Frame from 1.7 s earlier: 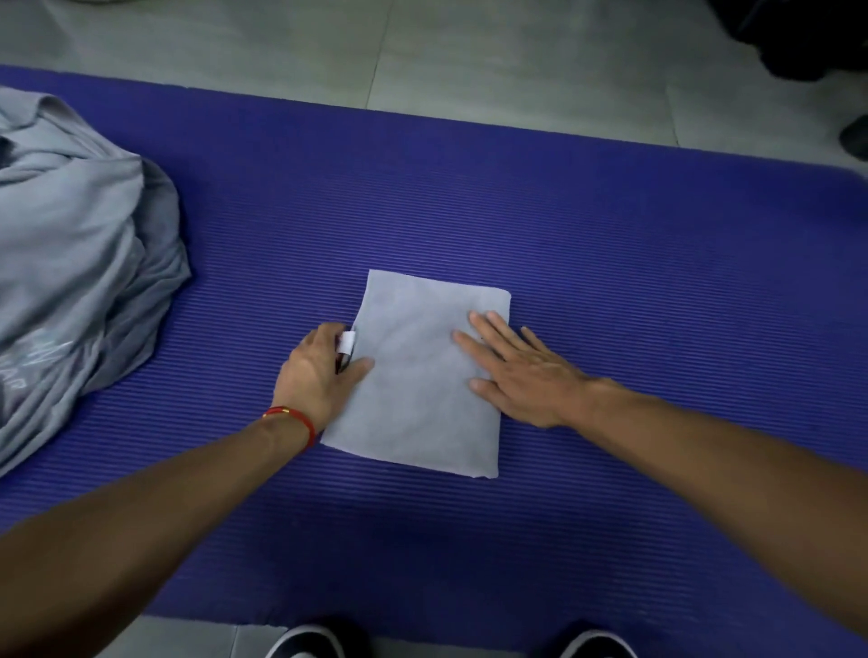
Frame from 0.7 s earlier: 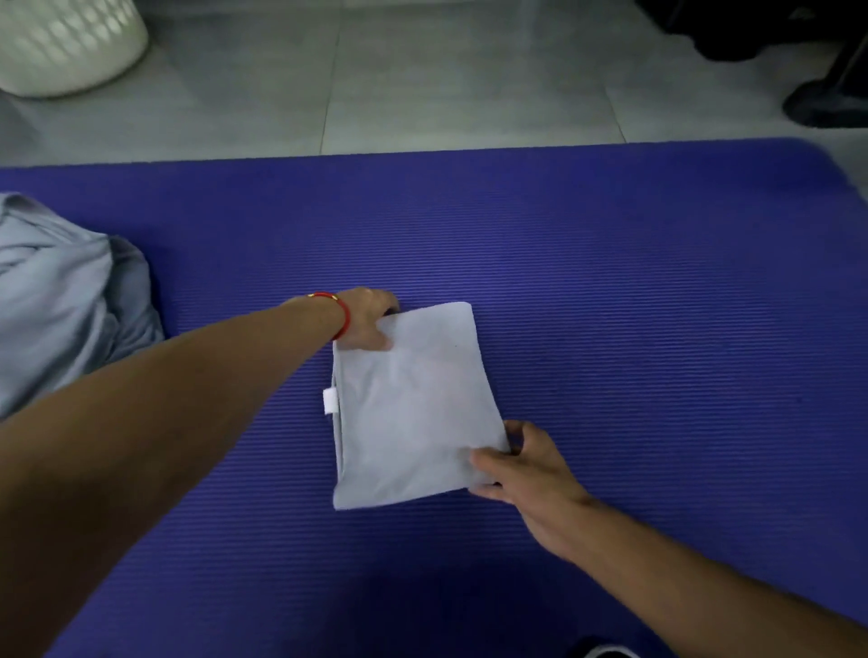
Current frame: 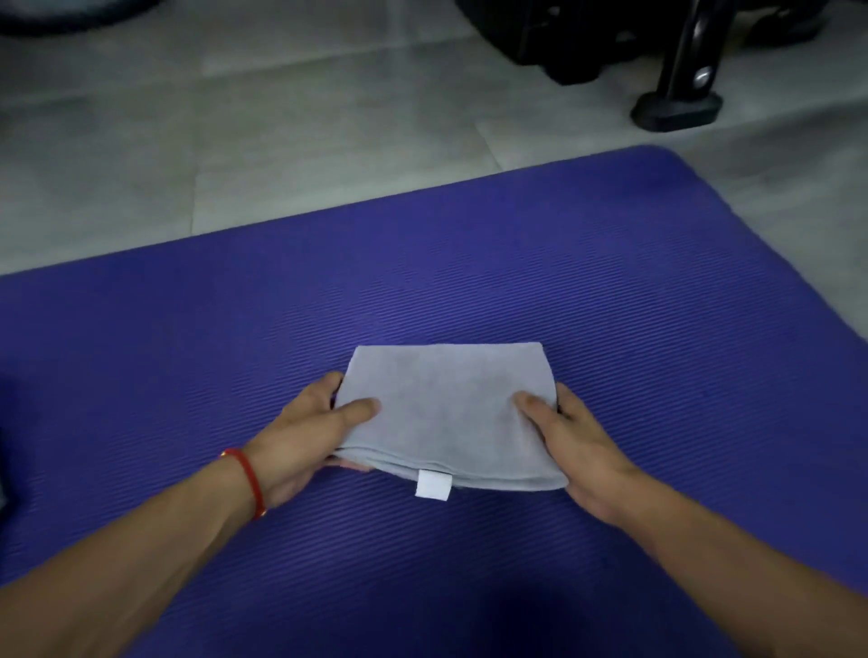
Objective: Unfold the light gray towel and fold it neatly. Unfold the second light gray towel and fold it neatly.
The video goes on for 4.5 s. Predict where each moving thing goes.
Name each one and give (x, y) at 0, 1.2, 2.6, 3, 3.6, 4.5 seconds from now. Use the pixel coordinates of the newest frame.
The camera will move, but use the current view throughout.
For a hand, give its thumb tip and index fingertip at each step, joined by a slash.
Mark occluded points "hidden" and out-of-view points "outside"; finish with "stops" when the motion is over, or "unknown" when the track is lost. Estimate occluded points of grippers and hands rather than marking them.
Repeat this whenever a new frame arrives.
light gray towel: (450, 414) (611, 187) stops
light gray towel: hidden hidden outside outside (185, 550) (273, 626)
left hand: (385, 399)/(381, 389) (287, 545)/(339, 472) outside (91, 577)/(65, 596) (140, 551)/(131, 478) (58, 572)/(2, 562)
right hand: (513, 394)/(511, 393) (458, 392)/(446, 354) (162, 568)/(137, 581) (117, 485)/(108, 480) (480, 432)/(475, 446) (383, 575)/(390, 568)

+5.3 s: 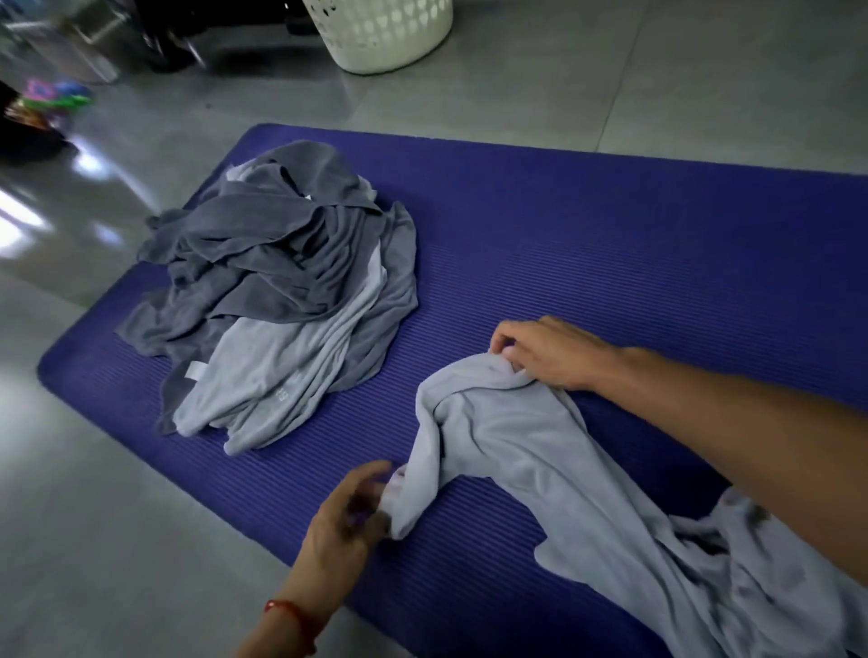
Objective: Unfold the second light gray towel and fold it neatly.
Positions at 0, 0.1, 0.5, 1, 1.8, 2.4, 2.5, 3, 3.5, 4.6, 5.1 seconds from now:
light gray towel: (597, 522) (599, 525) (614, 529) (749, 434) outside outside outside outside outside outside outside
left hand: (387, 520)/(392, 474) (399, 516)/(386, 482) (373, 442)/(378, 435) (513, 195)/(514, 186) outside outside unknown
right hand: (506, 346)/(494, 354) (520, 360)/(492, 345) (544, 348)/(538, 349) outside unknown

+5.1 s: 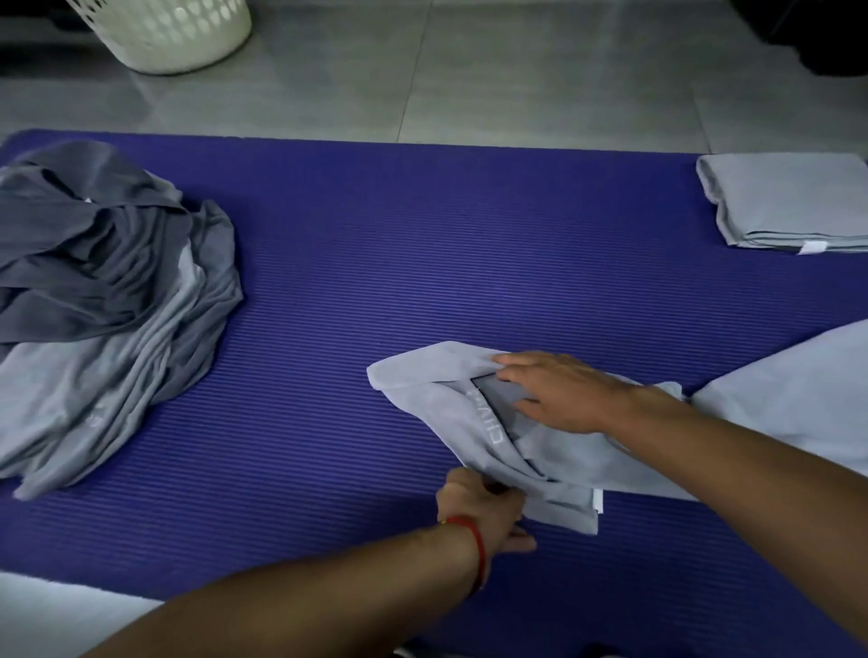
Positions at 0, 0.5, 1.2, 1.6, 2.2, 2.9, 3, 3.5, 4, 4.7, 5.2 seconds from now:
light gray towel: (624, 461) (517, 453) (497, 392) (452, 418) (547, 411) (552, 406) (556, 409) (545, 413) (532, 380) (584, 447) (581, 459)
left hand: (524, 489)/(520, 494) (302, 481)/(298, 487) (249, 488)/(254, 485) (185, 476)/(190, 463) (434, 566)/(460, 558) (470, 530)/(485, 532) (465, 528)/(481, 534) (473, 561)/(478, 556) (576, 489)/(577, 464) (688, 367)/(694, 328) (679, 366)/(690, 326)
right hand: (515, 398)/(494, 368) (417, 356)/(408, 316) (398, 195)/(406, 202) (332, 241)/(329, 242) (562, 426)/(558, 424) (699, 608)/(717, 559) (684, 587)/(696, 551) (739, 602)/(704, 553) outside outside outside

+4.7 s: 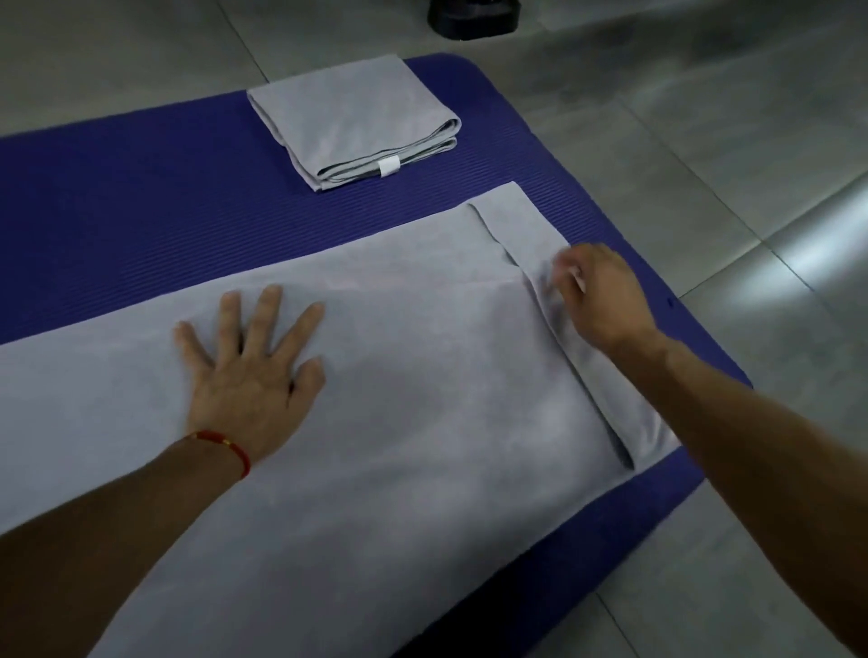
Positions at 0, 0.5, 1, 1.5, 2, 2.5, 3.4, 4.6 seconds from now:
light gray towel: (346, 441) (361, 443) (332, 437) (332, 437) (332, 437) (332, 437) (1, 629) (150, 542)
left hand: (315, 360)/(309, 309) (309, 363)/(305, 308) (302, 364)/(297, 308) (254, 365)/(255, 305) outside outside outside outside
right hand: (559, 272)/(560, 279) (476, 204)/(469, 197) (463, 237)/(484, 203) (279, 389)/(307, 334) outside outside outside outside

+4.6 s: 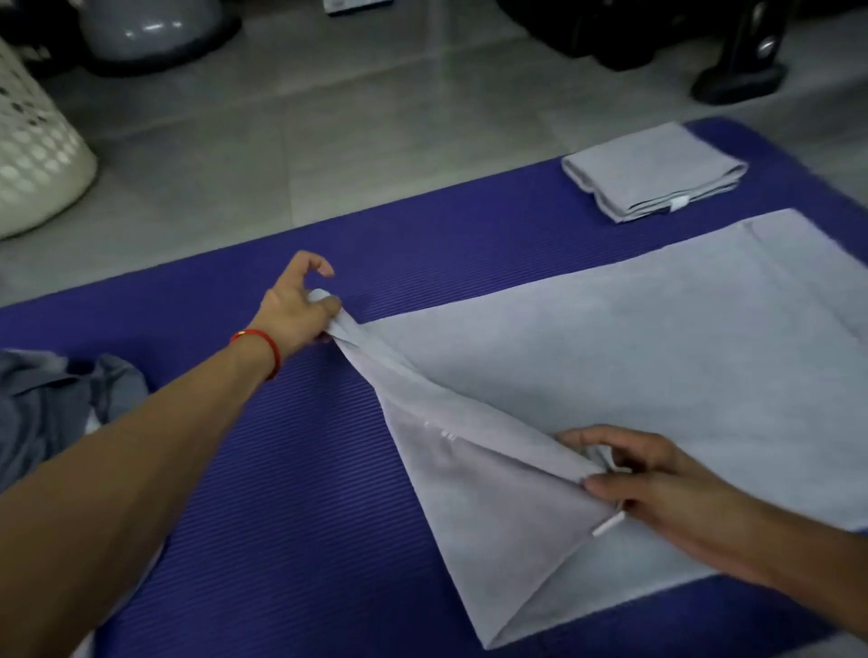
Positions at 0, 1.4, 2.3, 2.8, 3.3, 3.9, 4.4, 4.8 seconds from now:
light gray towel: (617, 400) (778, 370) (813, 356) outside (474, 24) (456, 50) (472, 306) (506, 454)
left hand: (330, 301)/(331, 280) (793, 214)/(786, 215) (855, 104)/(846, 103) outside outside outside (346, 450)/(323, 456) outside
right hand: (587, 498)/(555, 452) outside outside outside outside outside (678, 317)/(672, 320) (759, 534)/(755, 539)

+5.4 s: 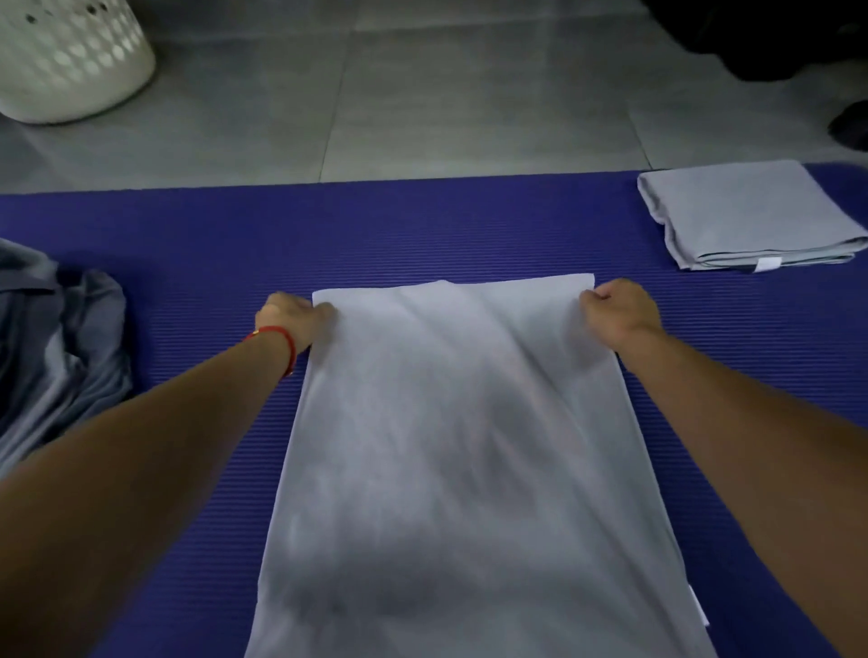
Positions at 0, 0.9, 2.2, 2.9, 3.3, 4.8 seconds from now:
light gray towel: (468, 475) (458, 469) (458, 469) (454, 477) (449, 427) (462, 466)
left hand: (329, 304)/(323, 323) (365, 377)/(358, 342) outside outside (224, 517)/(226, 534) (254, 408)/(243, 433)
right hand: (584, 292)/(588, 314) (515, 365)/(519, 321) outside/(522, 643) outside (687, 486)/(686, 489) (680, 400)/(700, 442)

